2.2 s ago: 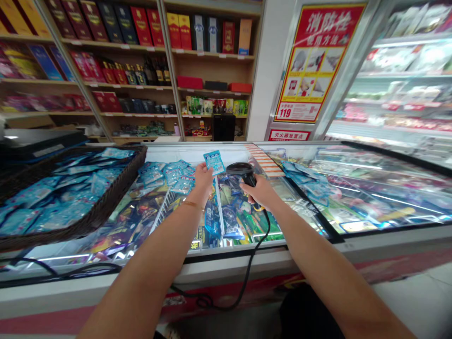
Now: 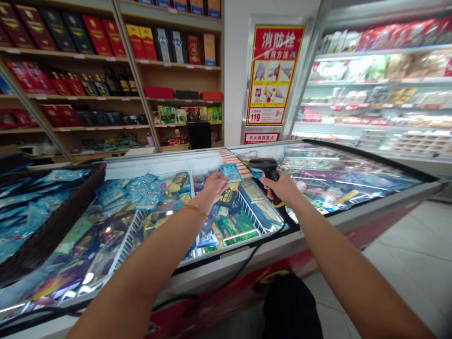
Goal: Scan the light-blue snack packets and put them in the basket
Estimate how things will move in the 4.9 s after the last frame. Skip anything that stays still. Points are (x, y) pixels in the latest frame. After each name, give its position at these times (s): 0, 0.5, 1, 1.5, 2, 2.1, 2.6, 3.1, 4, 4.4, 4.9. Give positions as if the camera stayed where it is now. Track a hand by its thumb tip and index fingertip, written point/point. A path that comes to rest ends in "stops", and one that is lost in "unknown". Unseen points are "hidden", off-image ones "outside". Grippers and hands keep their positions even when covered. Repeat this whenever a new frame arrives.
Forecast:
black corded barcode scanner: (268, 171) (299, 169) (242, 171) (224, 178) (226, 179) (225, 179) (221, 182) (241, 175) (252, 170) (218, 175) (222, 179)
light-blue snack packet: (230, 173) (261, 170) hidden hidden hidden hidden hidden hidden hidden hidden hidden
light-blue snack packet: hidden hidden hidden (156, 193) (194, 174) (194, 173) (195, 176) hidden hidden hidden hidden
left hand: (231, 178)/(225, 173) (266, 179)/(261, 172) (189, 174)/(179, 174) (167, 177)/(148, 182) (196, 175)/(193, 176) stops
right hand: (259, 180)/(267, 180) (285, 175)/(293, 175) (234, 179)/(241, 179) (216, 187)/(223, 185) (220, 187)/(225, 187) (219, 189)/(224, 188) (218, 194)/(222, 193) (235, 185)/(241, 184) (245, 179)/(252, 178) (211, 182)/(218, 181) (216, 188)/(221, 186)

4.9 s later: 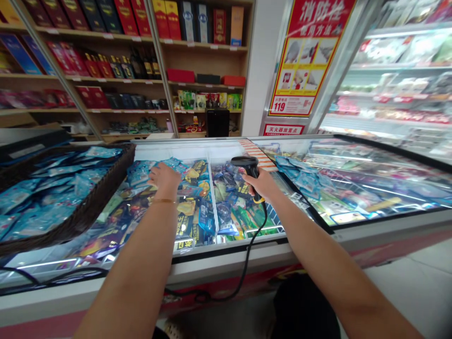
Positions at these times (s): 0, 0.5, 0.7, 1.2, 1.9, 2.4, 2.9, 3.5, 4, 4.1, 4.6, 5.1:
black corded barcode scanner: (249, 169) (248, 169) (245, 170) (242, 171) (251, 168) (335, 162) (308, 162) (251, 164) (255, 167) (256, 167) (250, 168) (250, 169)
light-blue snack packet: (174, 168) (195, 154) (204, 158) (208, 160) (210, 161) (283, 158) hidden hidden hidden hidden hidden hidden
light-blue snack packet: hidden hidden hidden hidden hidden hidden hidden (172, 165) (174, 152) (198, 146) (220, 156) (220, 157)
left hand: (178, 174)/(165, 166) (195, 154)/(192, 155) (205, 157)/(202, 157) (211, 163)/(205, 159) (210, 165)/(207, 162) (283, 157)/(277, 155) (257, 156)/(253, 153) (173, 169)/(169, 167) (175, 155)/(174, 154) (195, 151)/(195, 151) (221, 160)/(219, 158) (219, 161)/(217, 159)
right hand: (241, 177)/(247, 176) (240, 178)/(247, 177) (239, 180)/(245, 179) (238, 183)/(242, 182) (245, 178)/(251, 178) (320, 169)/(329, 169) (296, 170)/(304, 170) (243, 173)/(250, 172) (248, 176)/(254, 176) (248, 176)/(254, 176) (245, 180)/(251, 180) (245, 180)/(249, 180)

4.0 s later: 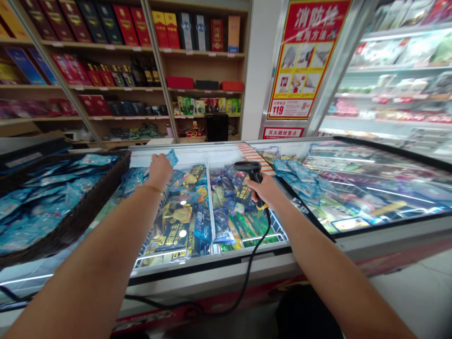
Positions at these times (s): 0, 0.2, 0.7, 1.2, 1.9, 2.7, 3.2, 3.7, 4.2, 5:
black corded barcode scanner: (251, 172) (252, 172) (246, 174) (246, 174) (305, 166) (250, 162) (242, 174) (241, 176) (233, 178) (240, 174)
light-blue snack packet: (170, 158) (194, 152) (217, 161) (216, 162) (260, 160) hidden hidden hidden hidden hidden
left hand: (171, 161)/(170, 160) (191, 156)/(191, 157) (217, 165)/(215, 163) (216, 166)/(214, 164) (260, 163)/(257, 161) (190, 172)/(187, 166) unknown
right hand: (244, 182)/(250, 181) (244, 182)/(250, 181) (241, 186)/(247, 186) (241, 186)/(245, 186) (292, 175)/(301, 175) (242, 171)/(249, 171) (234, 183)/(242, 182) (235, 185)/(242, 184) (229, 191)/(235, 189) (234, 186)/(241, 185)

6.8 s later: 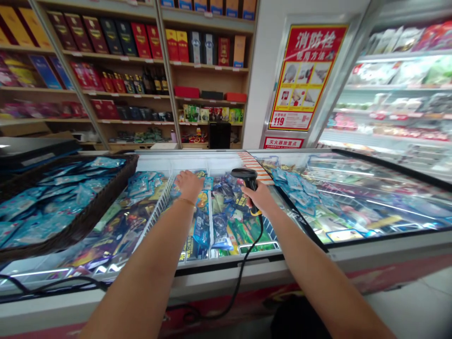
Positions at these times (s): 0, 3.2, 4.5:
black corded barcode scanner: (248, 179) (268, 174) (236, 183)
left hand: (203, 177)/(193, 175) (196, 172)/(194, 165) (204, 172)/(202, 171)
right hand: (240, 188)/(246, 188) (258, 180)/(266, 181) (231, 194)/(237, 192)

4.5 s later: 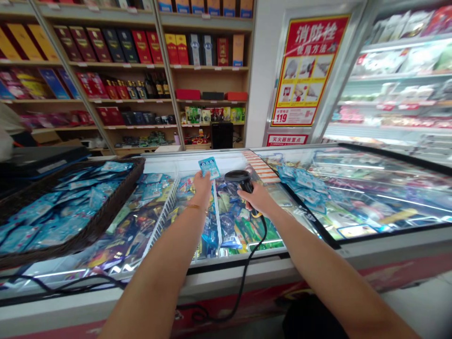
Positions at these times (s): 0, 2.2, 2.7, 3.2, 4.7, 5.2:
black corded barcode scanner: (242, 182) (294, 174) (243, 178) (246, 181) (240, 183) (273, 180)
light-blue snack packet: hidden hidden hidden (196, 172) (211, 172) (234, 172)
left hand: (209, 172)/(207, 171) (234, 171)/(230, 166) unknown
right hand: (238, 192)/(244, 191) (282, 181)/(290, 181) (236, 185)/(242, 184) (238, 190)/(245, 189) (235, 196)/(240, 194) (266, 190)/(274, 190)

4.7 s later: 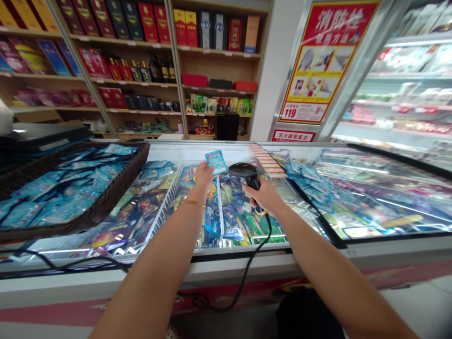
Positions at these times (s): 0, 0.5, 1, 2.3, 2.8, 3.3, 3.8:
black corded barcode scanner: (248, 175) (282, 175) (349, 175) (258, 173) stops
light-blue snack packet: (216, 162) (241, 164) (299, 162) hidden hidden hidden hidden
light-blue snack packet: hidden hidden hidden hidden (154, 162) (210, 154) (221, 157)
left hand: (215, 167)/(214, 164) (243, 165)/(238, 164) (300, 162)/(294, 154) (161, 171)/(149, 163) (162, 172)/(145, 165) (211, 159)/(205, 155) (221, 165)/(220, 162)
right hand: (242, 188)/(247, 187) (274, 184)/(282, 184) (331, 180)/(339, 180) (249, 181)/(256, 181) stops

